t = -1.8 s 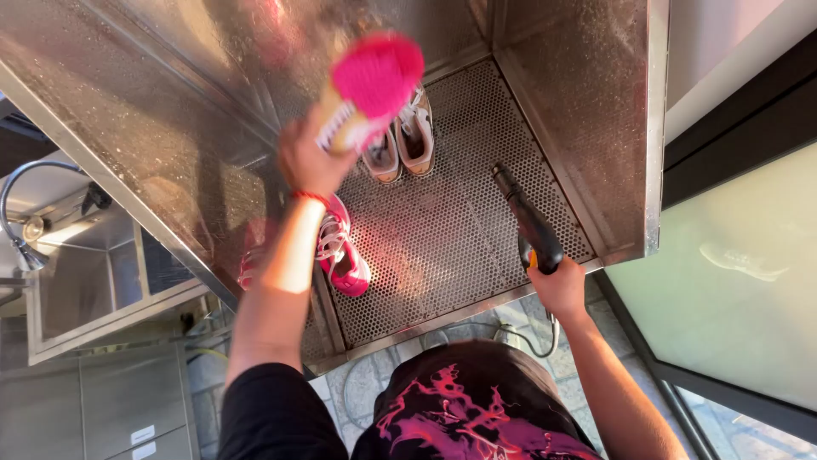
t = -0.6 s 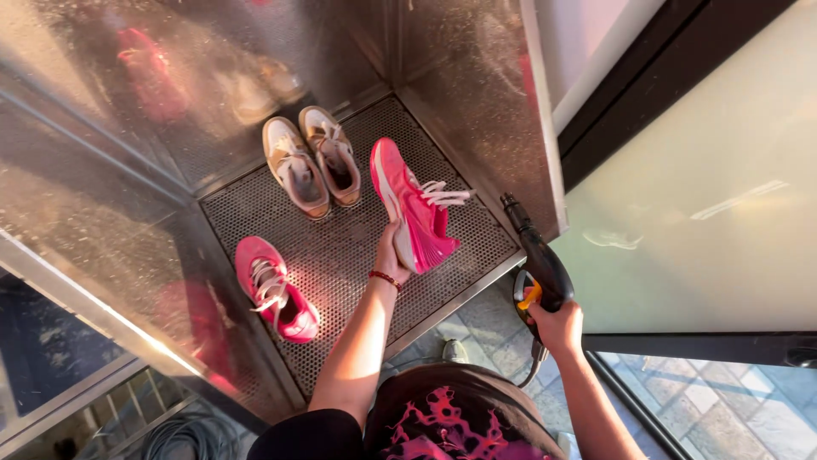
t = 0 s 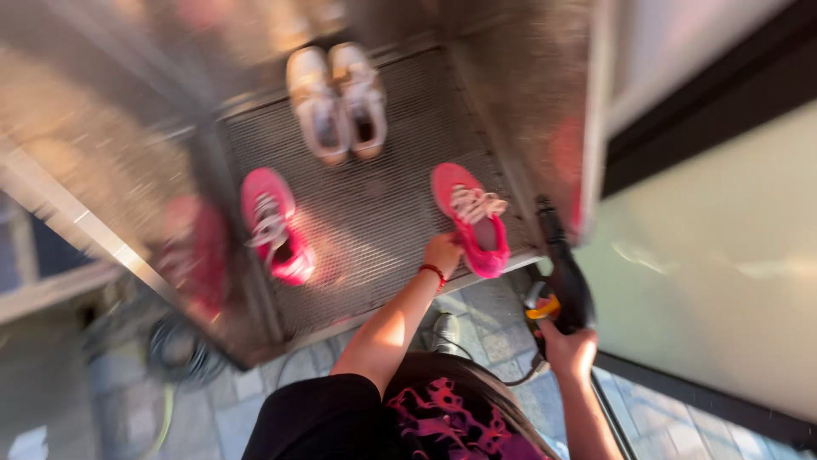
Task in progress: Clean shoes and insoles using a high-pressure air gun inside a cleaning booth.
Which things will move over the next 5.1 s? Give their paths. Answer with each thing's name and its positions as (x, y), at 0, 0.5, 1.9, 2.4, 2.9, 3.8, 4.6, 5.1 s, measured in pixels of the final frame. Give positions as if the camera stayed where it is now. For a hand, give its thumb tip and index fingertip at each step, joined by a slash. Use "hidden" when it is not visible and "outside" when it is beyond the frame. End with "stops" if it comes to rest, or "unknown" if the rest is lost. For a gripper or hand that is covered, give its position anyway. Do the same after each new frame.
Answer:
pink sneaker with white laces: (277, 226) (277, 226) (277, 226) (306, 213) (335, 175) (288, 152) (286, 161) (257, 152)
black spray gun with yellow trigger: (564, 275) (489, 254) (440, 273) (440, 269) (458, 280) (429, 274) (436, 263) (427, 267)
left hand: (464, 238)/(466, 234) (286, 255)/(269, 240) (262, 212)/(261, 211) (301, 221)/(298, 232) (343, 175)/(313, 171) (276, 159)/(264, 138) (265, 164)/(265, 154) (226, 148)/(260, 128)
right hand: (543, 318)/(547, 310) (489, 304)/(491, 289) (449, 322)/(449, 308) (456, 315)/(461, 300) (470, 323)/(471, 300) (467, 309)/(462, 282) (469, 308)/(465, 285) (458, 315)/(455, 283)

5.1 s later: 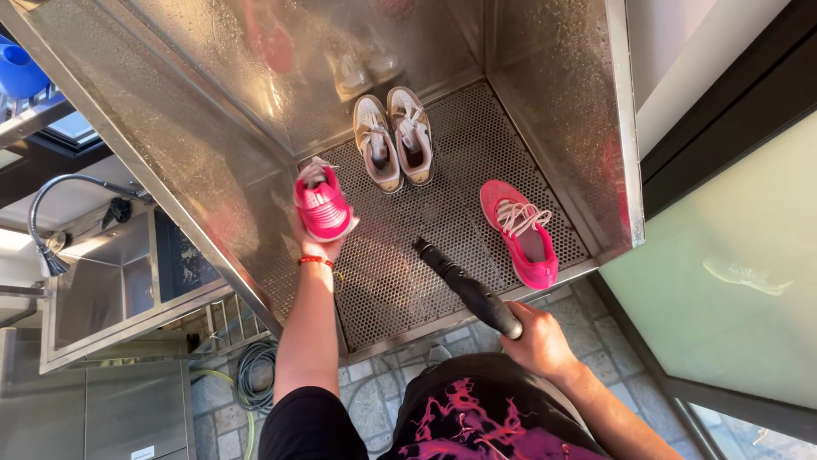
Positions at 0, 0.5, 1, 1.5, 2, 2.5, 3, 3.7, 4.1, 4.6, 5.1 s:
pink sneaker with white laces: (322, 202) (348, 210) (356, 217) (352, 222) (335, 200) (361, 157) (362, 151) (399, 236) (386, 217) (334, 178) (342, 169)
black spray gun with yellow trigger: (472, 291) (468, 291) (469, 288) (474, 278) (488, 282) (465, 175) (463, 171) (413, 191) (444, 190) (442, 243) (419, 228)
left hand: (297, 201)/(323, 182) (325, 205)/(351, 192) (324, 211)/(349, 200) (329, 216)/(350, 211) (328, 209)/(325, 198) (368, 197)/(336, 157) (361, 186)/(347, 155) (384, 227)/(395, 229) (376, 213)/(378, 218) (320, 167)/(324, 170) (325, 161)/(339, 159)
right hand: (507, 337)/(501, 305) (511, 329)/(505, 305) (512, 323)/(508, 298) (514, 317)/(507, 296) (523, 321)/(520, 298) (459, 227)/(453, 211) (445, 214)/(443, 199) (425, 239)/(434, 215) (450, 231)/(450, 217) (476, 286)/(469, 263) (453, 269)/(446, 249)

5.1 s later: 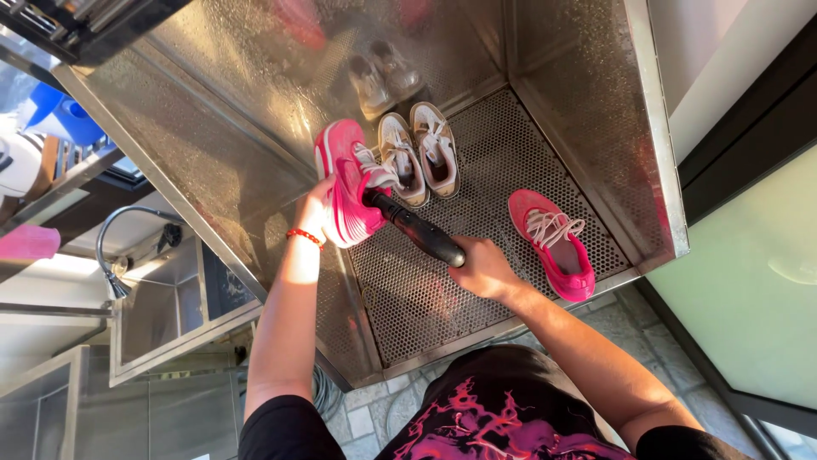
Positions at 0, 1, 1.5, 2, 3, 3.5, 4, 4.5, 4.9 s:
pink sneaker with white laces: (349, 181) (344, 179) (340, 175) (338, 181) (346, 187) (340, 172) (336, 156) (328, 178) (336, 185)
black spray gun with yellow trigger: (419, 230) (409, 217) (406, 203) (404, 209) (401, 215) (412, 209) (414, 198) (401, 208) (395, 212)
left hand: (332, 174)/(345, 173) (329, 182)/(340, 177) (329, 191)/(342, 179) (329, 197)/(340, 185) (331, 205)/(352, 191) (336, 199)/(332, 184) (334, 186)/(326, 167) (317, 199)/(338, 181) (321, 200)/(343, 186)
right hand: (454, 268)/(448, 249) (437, 249)/(435, 236) (431, 237)/(430, 227) (427, 239)/(427, 230) (425, 246)/(426, 239) (431, 237)/(433, 229) (432, 228)/(430, 222) (428, 240)/(425, 234) (424, 245)/(424, 238)

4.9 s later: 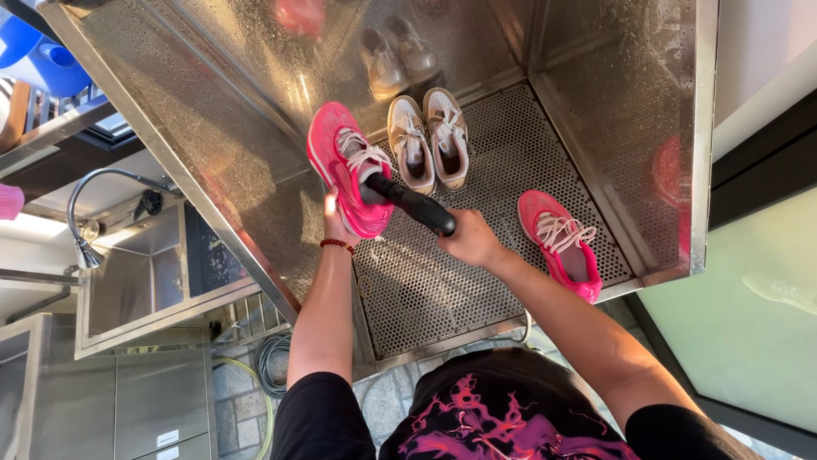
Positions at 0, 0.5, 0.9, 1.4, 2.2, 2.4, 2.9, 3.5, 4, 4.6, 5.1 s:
pink sneaker with white laces: (350, 170) (360, 180) (358, 182) (361, 177) (368, 136) (374, 118) (373, 103) (354, 103) (336, 100) (338, 128) (336, 132)
black spray gun with yellow trigger: (414, 206) (410, 211) (411, 211) (422, 206) (440, 190) (444, 184) (453, 181) (447, 185) (442, 187) (433, 186) (467, 179)
left hand: (334, 184)/(356, 171) (344, 192)/(363, 176) (343, 193)/(359, 179) (346, 192)/(362, 182) (361, 172)/(356, 147) (363, 156)/(356, 123) (353, 145)/(345, 93) (343, 145)/(330, 104) (330, 143)/(316, 111) (325, 149)/(334, 138) (327, 151)/(328, 137)
right hand: (441, 243)/(442, 235) (442, 243)/(441, 233) (446, 242)/(444, 231) (451, 238)/(451, 228) (452, 220)/(453, 215) (455, 216)/(451, 209) (460, 218)/(457, 211) (460, 222)/(456, 216) (460, 227)/(454, 219) (448, 226)/(446, 220) (474, 227)/(472, 215)

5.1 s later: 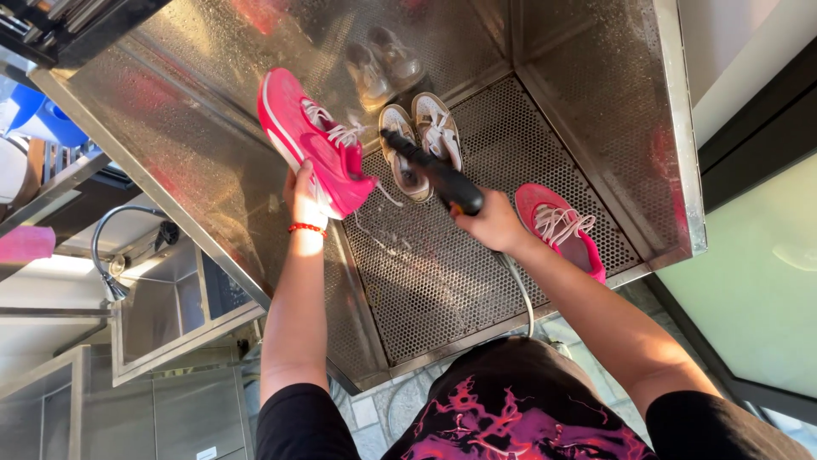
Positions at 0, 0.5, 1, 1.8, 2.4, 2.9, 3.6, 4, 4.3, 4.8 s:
pink sneaker with white laces: (314, 144) (344, 115) (332, 189) (389, 234) (386, 245) (382, 244) (374, 187) (391, 140) (362, 154) (358, 173)
black spray gun with yellow trigger: (438, 175) (468, 174) (480, 201) (450, 223) stops
left hand: (307, 164)/(308, 150) (345, 159)/(320, 122) (320, 202)/(325, 186) (370, 240)/(391, 227) (362, 246)/(385, 231) (364, 249)/(384, 235) (366, 212)/(362, 200) (374, 183)/(354, 139) (350, 182)/(343, 160) (327, 200)/(351, 184)
right hand: (456, 222)/(454, 209) (462, 220)/(478, 208) (480, 231)/(485, 191) (408, 232)/(394, 214) (414, 213)/(411, 211) (404, 239)/(393, 237) (427, 202)/(424, 196) (424, 180)/(417, 178) (419, 174)/(415, 161) (376, 185)/(363, 172)

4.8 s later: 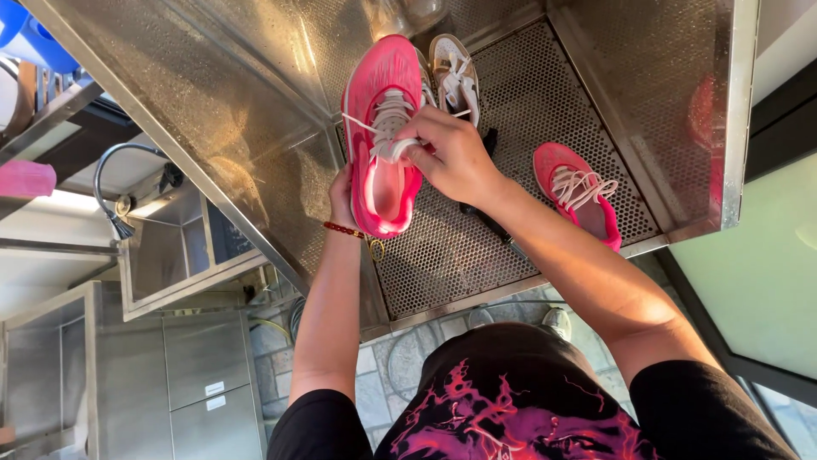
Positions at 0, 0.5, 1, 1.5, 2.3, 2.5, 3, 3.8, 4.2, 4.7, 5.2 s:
pink sneaker with white laces: (384, 135) (382, 150) (423, 198) (422, 203) (398, 206) (401, 217) (426, 235) (412, 209) (401, 197) (411, 181) (412, 188)
black spray gun with yellow trigger: (483, 198) (483, 198) (483, 198) (483, 198) (483, 198) (483, 198) (483, 198) (500, 185) (495, 211) (453, 221) (468, 240)
left hand: (345, 161)/(371, 146) (347, 187)/(386, 160) (398, 198)/(434, 191) (398, 210)/(428, 196) (369, 217)/(393, 206) (377, 219)/(395, 211) (405, 241)/(415, 233) (400, 205)/(396, 205) (391, 187)/(396, 184) (415, 182)/(404, 175) (419, 177)/(424, 173)
right hand: (411, 153)/(398, 137) (397, 194)/(381, 180) (427, 153)/(422, 150) (423, 185)/(422, 172) (493, 250)/(503, 202) (444, 223)/(446, 209) (426, 211)/(429, 209) (513, 237)/(521, 201) (536, 250)/(534, 222) (499, 266)/(491, 240) (514, 286)/(504, 257)

